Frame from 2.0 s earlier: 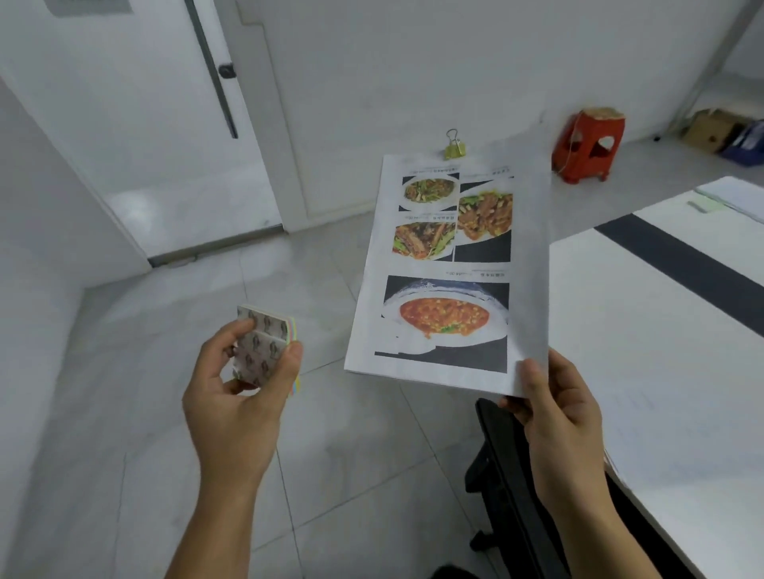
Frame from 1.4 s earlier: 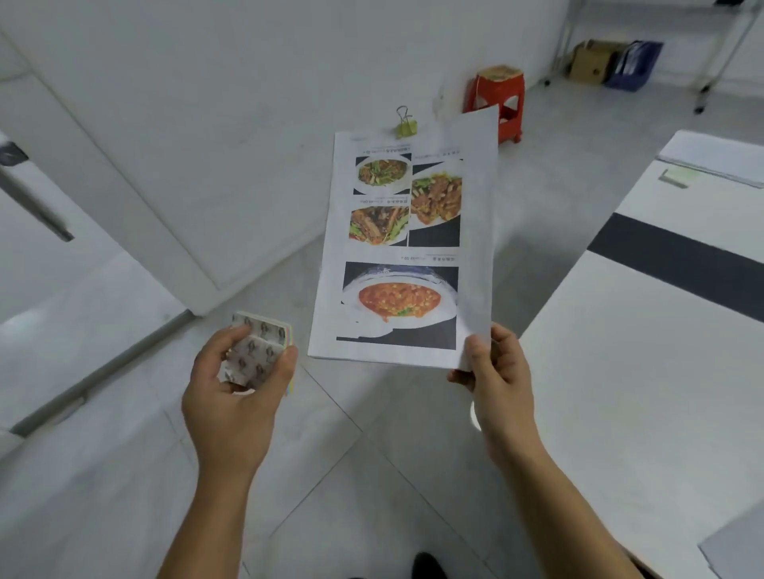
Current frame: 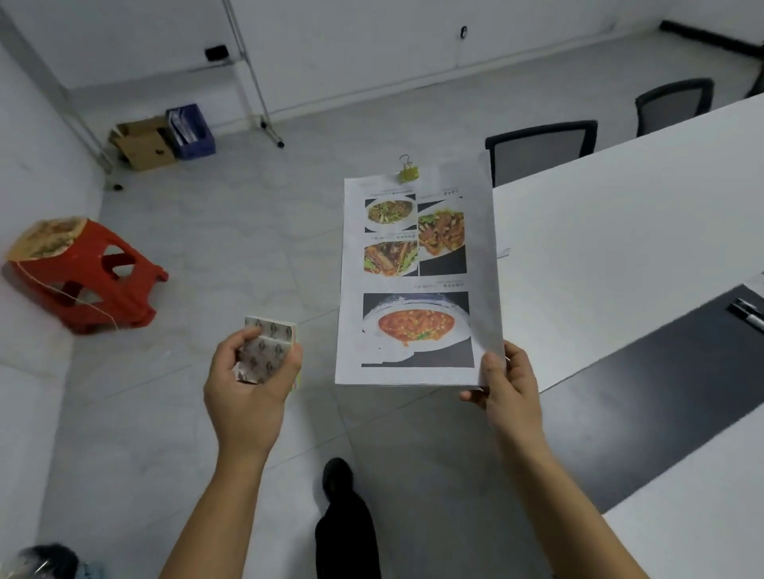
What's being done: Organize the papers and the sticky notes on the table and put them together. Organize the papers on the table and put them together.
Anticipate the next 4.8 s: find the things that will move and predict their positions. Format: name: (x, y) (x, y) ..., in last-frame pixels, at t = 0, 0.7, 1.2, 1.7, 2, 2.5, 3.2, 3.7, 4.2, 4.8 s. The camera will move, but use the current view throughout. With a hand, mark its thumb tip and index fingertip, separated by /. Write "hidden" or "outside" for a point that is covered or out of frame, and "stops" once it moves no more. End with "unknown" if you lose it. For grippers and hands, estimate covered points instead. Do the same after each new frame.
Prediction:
food photo printouts with yellow binder clip: (418, 278) (587, 334) (581, 365) (492, 258) (447, 251) (444, 266) (439, 247) (453, 241) (453, 241) hidden
patterned sticky note pad: (266, 351) (455, 258) (467, 294) (462, 291) (460, 289) (460, 289) (460, 289) (460, 289) (460, 289) hidden
left hand: (296, 348)/(265, 329) (463, 269)/(461, 247) (479, 306)/(471, 282) (437, 198)/(437, 215) (400, 214)/(409, 212) (397, 221)/(410, 222) (409, 194)/(422, 188) (415, 192)/(435, 191) (421, 313)/(455, 315) outside
right hand: (491, 353)/(485, 343) (555, 356)/(563, 346) (553, 373)/(561, 370) (482, 272)/(488, 272) (432, 257)/(438, 260) (414, 266)/(432, 278) (424, 244)/(442, 259) (354, 262)/(378, 300) (271, 433)/(270, 494) outside

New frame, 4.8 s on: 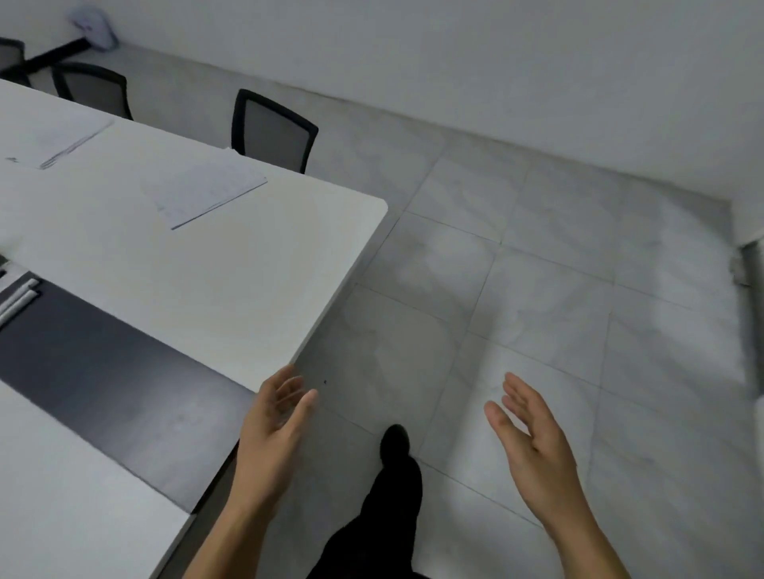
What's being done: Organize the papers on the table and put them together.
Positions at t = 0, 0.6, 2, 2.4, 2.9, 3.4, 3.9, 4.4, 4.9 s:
handwritten word sheets with paper clip: (203, 187) (203, 187) (203, 187) (203, 187) (203, 187) (203, 187) (203, 187) (201, 171) (214, 183)
printed text stack with teal binder clip: (57, 137) (57, 137) (57, 137) (57, 137) (57, 137) (60, 138) (108, 171) (144, 163) (150, 165)
left hand: (313, 391)/(299, 361) (420, 117)/(407, 111) (287, 2)/(275, 1) (236, 10)/(223, 10) (165, 35)/(155, 37) (141, 123)/(140, 139) (149, 137)/(155, 159) (180, 146)/(196, 165) (213, 150)/(253, 163)
right hand: (492, 406)/(505, 371) (552, 146)/(562, 136) outside outside (139, 8)/(123, 8) (61, 106)/(44, 109) (89, 141)/(65, 140) (127, 132)/(104, 135) (137, 124)/(126, 124)

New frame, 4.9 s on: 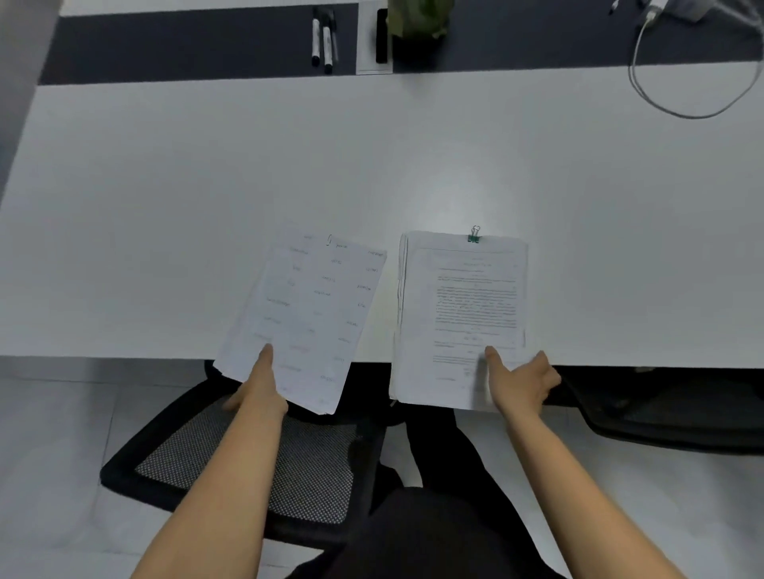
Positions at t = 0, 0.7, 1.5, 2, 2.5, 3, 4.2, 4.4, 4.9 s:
handwritten word sheets with paper clip: (307, 320) (294, 344) outside outside outside outside outside outside outside
printed text stack with teal binder clip: (461, 320) (463, 330) (130, 525) outside outside outside outside outside outside
left hand: (272, 335)/(250, 377) (243, 383)/(246, 372) outside outside outside outside outside outside outside
right hand: (487, 347)/(540, 355) (484, 393)/(470, 375) outside outside outside outside outside outside outside

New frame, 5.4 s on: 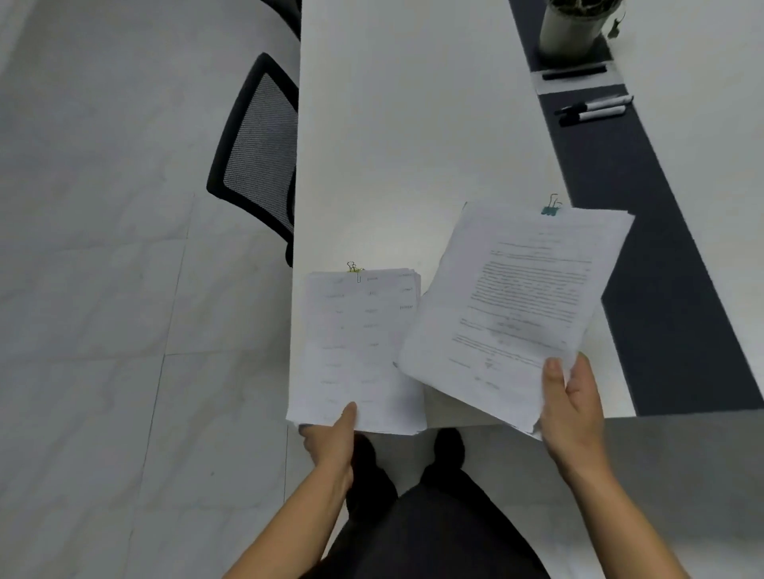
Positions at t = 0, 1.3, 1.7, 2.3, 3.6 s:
handwritten word sheets with paper clip: (356, 350) (409, 324) hidden hidden hidden
printed text stack with teal binder clip: (517, 310) (347, 349) (359, 353) (359, 352) (361, 358)
left hand: (354, 403)/(321, 413) (298, 355)/(303, 345) (308, 344)/(303, 330) (302, 320)/(290, 317) (318, 376)/(305, 364)
right hand: (555, 357)/(539, 352) (411, 401)/(409, 386) (405, 413)/(421, 397) (409, 356)/(430, 333) (437, 386)/(464, 348)

